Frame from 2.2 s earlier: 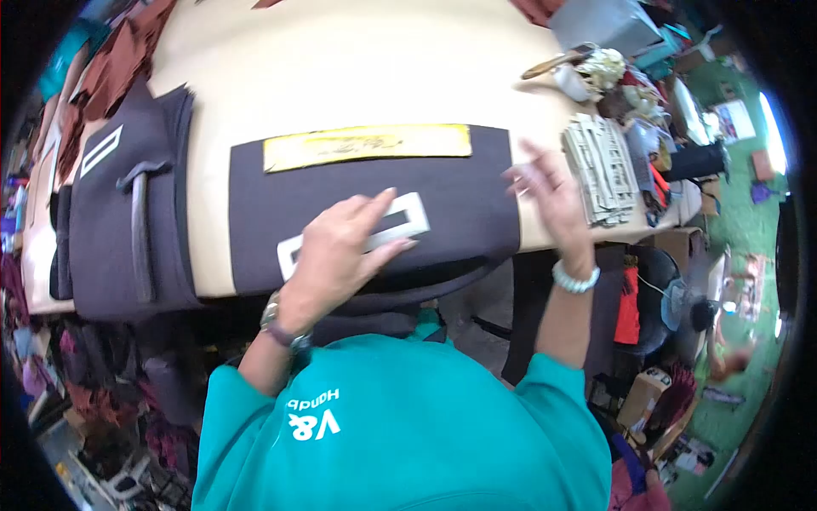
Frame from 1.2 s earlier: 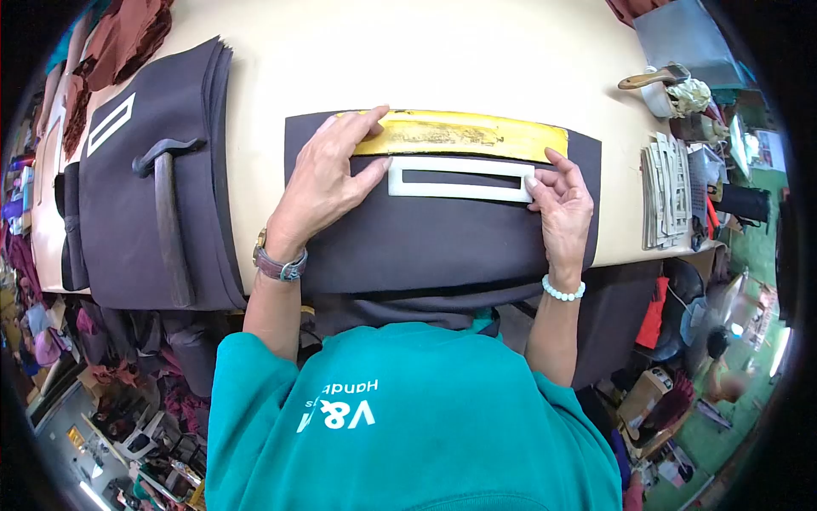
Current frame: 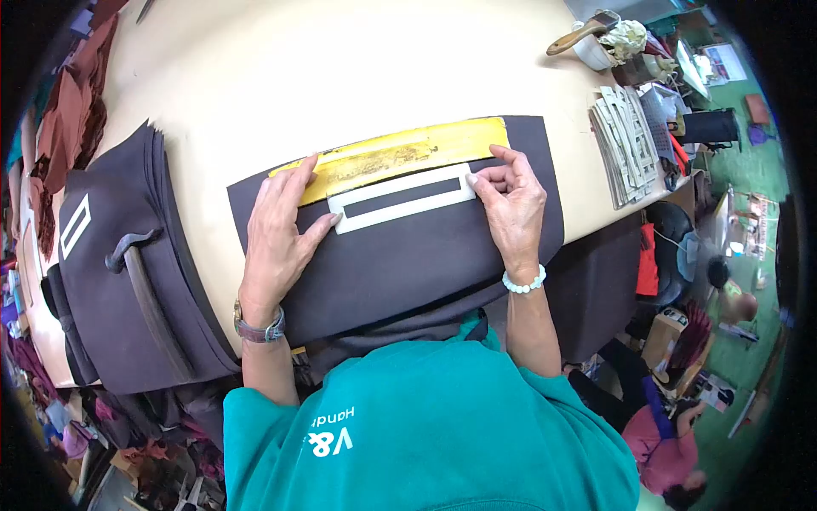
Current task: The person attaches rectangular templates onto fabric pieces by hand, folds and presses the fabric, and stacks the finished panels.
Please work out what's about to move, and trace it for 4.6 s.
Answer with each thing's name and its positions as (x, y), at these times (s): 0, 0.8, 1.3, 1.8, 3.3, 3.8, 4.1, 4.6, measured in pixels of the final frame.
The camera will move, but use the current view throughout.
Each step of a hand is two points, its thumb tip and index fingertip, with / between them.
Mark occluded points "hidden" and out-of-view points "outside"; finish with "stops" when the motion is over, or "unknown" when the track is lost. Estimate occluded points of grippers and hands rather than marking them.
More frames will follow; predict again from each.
white slotted rectangular template: (402, 198) (410, 194) (403, 199) (403, 199) (302, 294) (282, 294) (213, 378) (160, 353)
dark fabric panel: (406, 253) (406, 253) (406, 253) (406, 253) (345, 293) (332, 300) (261, 358) (226, 355)
left hand: (331, 220)/(314, 153) (337, 253)/(343, 213) (338, 248)/(342, 217) (333, 263)/(327, 231) (229, 371)/(196, 347) (244, 363)/(212, 339) (206, 433)/(172, 422) (145, 416)/(119, 405)
right hand: (475, 175)/(491, 151) (338, 257)/(353, 197) (469, 199)/(492, 159) (501, 218)/(508, 178) (476, 197)/(484, 198) (460, 192)/(473, 166) (383, 224)/(370, 217) (229, 275)/(217, 233)

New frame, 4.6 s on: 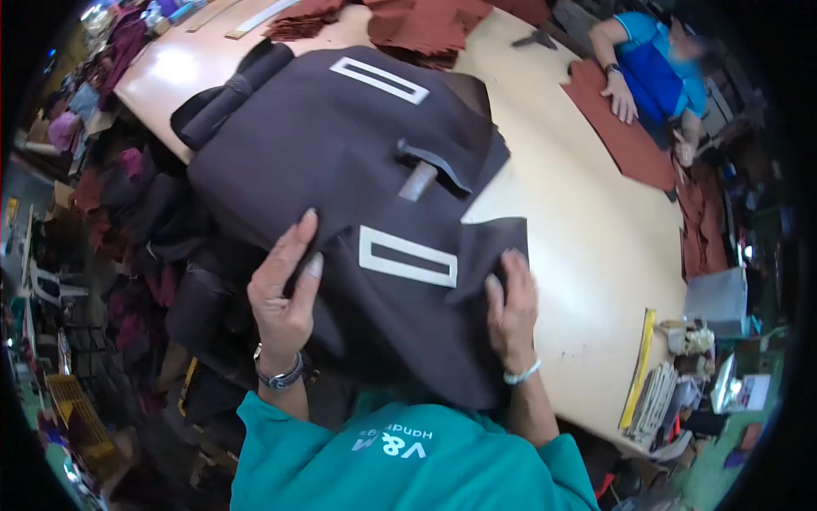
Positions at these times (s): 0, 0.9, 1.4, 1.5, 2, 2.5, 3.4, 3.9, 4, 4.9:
white slotted rectangular template: (408, 257) (318, 75) (388, 83) stops
dark fabric panel: (408, 313) (323, 199) (356, 188) (356, 182) (368, 168) stops
hammer: (419, 180) hidden hidden hidden (494, 178) (469, 191) (415, 220) stops
left hand: (309, 261)/(308, 218) (195, 68)/(202, 36) (304, 59)/(309, 36) (339, 52)/(329, 30) (391, 94)/(381, 64) (424, 101)/(404, 74) (406, 105)/(397, 80) (543, 116)/(558, 98) (610, 163)/(613, 148) (657, 245)/(654, 239)
right hand: (487, 281)/(508, 255) (458, 105)/(479, 75) (476, 106)/(490, 88) (475, 110)/(490, 93) (516, 159)/(517, 153) (465, 188)/(472, 150) (466, 207)/(474, 196) (596, 365)/(602, 358) (595, 362)/(600, 354) (615, 384)/(625, 376)

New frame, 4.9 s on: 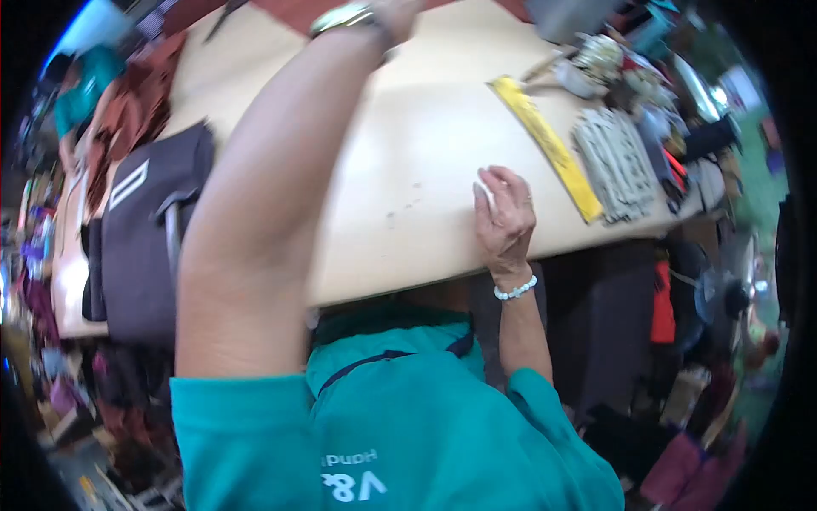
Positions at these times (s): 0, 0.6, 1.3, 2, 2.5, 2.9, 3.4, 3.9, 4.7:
dark fabric panel: hidden hidden (628, 293) (575, 110) (368, 176) (353, 230) (356, 183) (368, 247) (368, 232)
left hand: (401, 26)/(398, 25) (389, 242)/(373, 206) (388, 246)/(372, 206) (467, 244)/(405, 149) (284, 248)/(275, 221) (269, 244)/(231, 204) (340, 209)/(304, 170) (347, 277)/(309, 229) (376, 236)/(349, 189)
right hand: (487, 189)/(493, 169) (622, 234)/(627, 242) (634, 255)/(630, 260) (486, 127)/(474, 112) (338, 221)/(351, 177) (372, 216)/(386, 160) (384, 127)/(377, 84) (429, 249)/(466, 215) (520, 127)/(547, 104)

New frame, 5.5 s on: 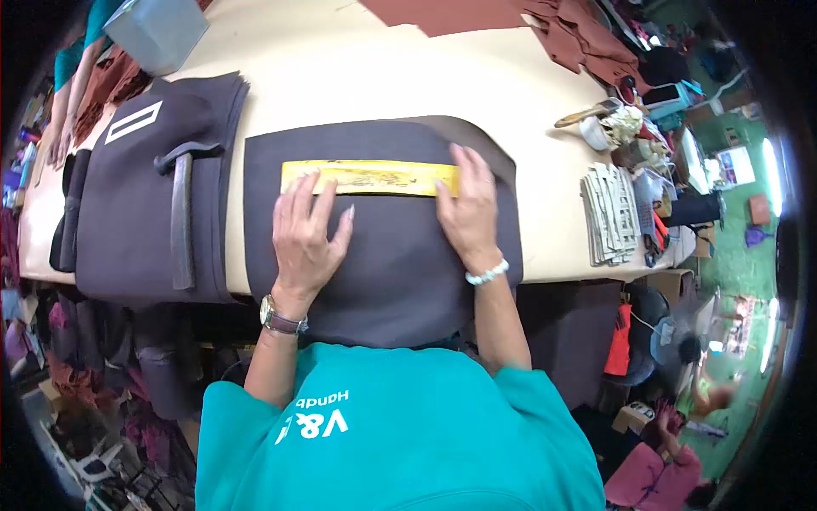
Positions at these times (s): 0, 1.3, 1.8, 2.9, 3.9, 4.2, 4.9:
yellow guide strip: (371, 178) (386, 157) (398, 148) (403, 146) (396, 145) (395, 145) (406, 146)
left hand: (344, 212)/(331, 182) (318, 205)/(299, 176) (328, 187)/(314, 160) stops
right hand: (441, 182)/(458, 149) (473, 188)/(489, 163) (474, 196)/(486, 172) (465, 196)/(486, 168) stops

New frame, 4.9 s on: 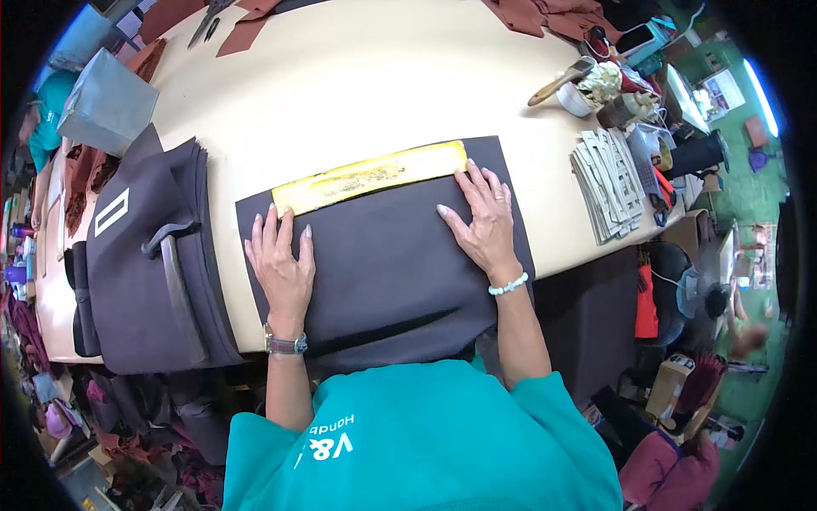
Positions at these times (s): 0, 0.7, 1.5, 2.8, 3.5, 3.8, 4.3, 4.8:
left hand: (304, 235)/(286, 212) (304, 233)/(285, 209) (304, 234)/(288, 208) (308, 234)/(288, 209) (303, 233)/(286, 211) (304, 234)/(286, 210) (301, 230)/(281, 206) (326, 218)/(323, 185)
right hand: (441, 211)/(460, 174) (442, 210)/(461, 177) (436, 214)/(460, 172) (438, 211)/(457, 169) (439, 213)/(457, 171) (440, 214)/(455, 170) (437, 208)/(454, 167) (555, 155)/(559, 143)

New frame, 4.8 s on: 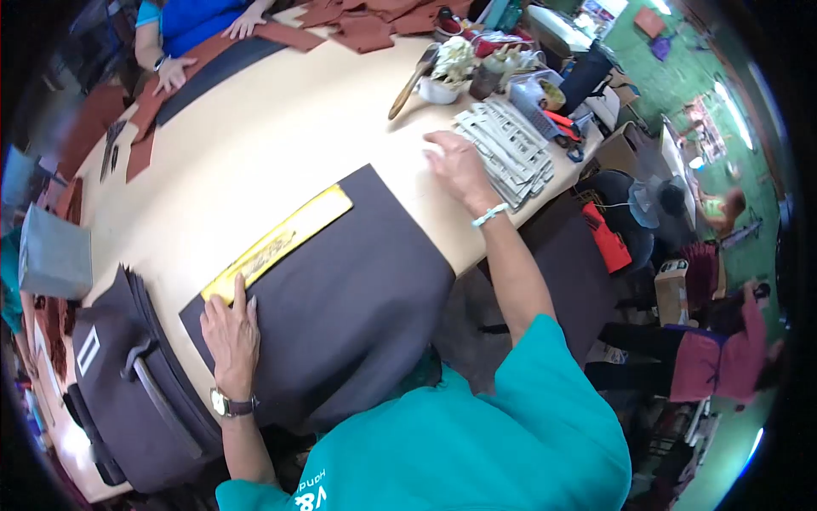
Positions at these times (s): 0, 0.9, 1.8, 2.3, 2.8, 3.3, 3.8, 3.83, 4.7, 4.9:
white slotted rectangular template: hidden (504, 144) (278, 256) (273, 278) (345, 292) (316, 263) (277, 281) stops
white slotted rectangular template: hidden (504, 144) (281, 256) (518, 107) hidden hidden hidden hidden hidden hidden
left hand: (248, 301)/(235, 274) (249, 304)/(234, 275) (289, 270)/(284, 239) (278, 301)/(285, 270) (321, 323)/(319, 277) (238, 312)/(213, 279) (232, 304)/(213, 268) (234, 305)/(213, 268) (240, 307)/(216, 268) (241, 308)/(216, 267)
right hand: (425, 154)/(426, 141) (526, 174)/(527, 163) (333, 299)/(314, 282) (537, 161)/(540, 140) (406, 256)/(399, 226) (360, 229)/(356, 198) (321, 238)/(319, 215) (321, 238)/(319, 215) (325, 236)/(328, 211) (327, 245)/(331, 222)

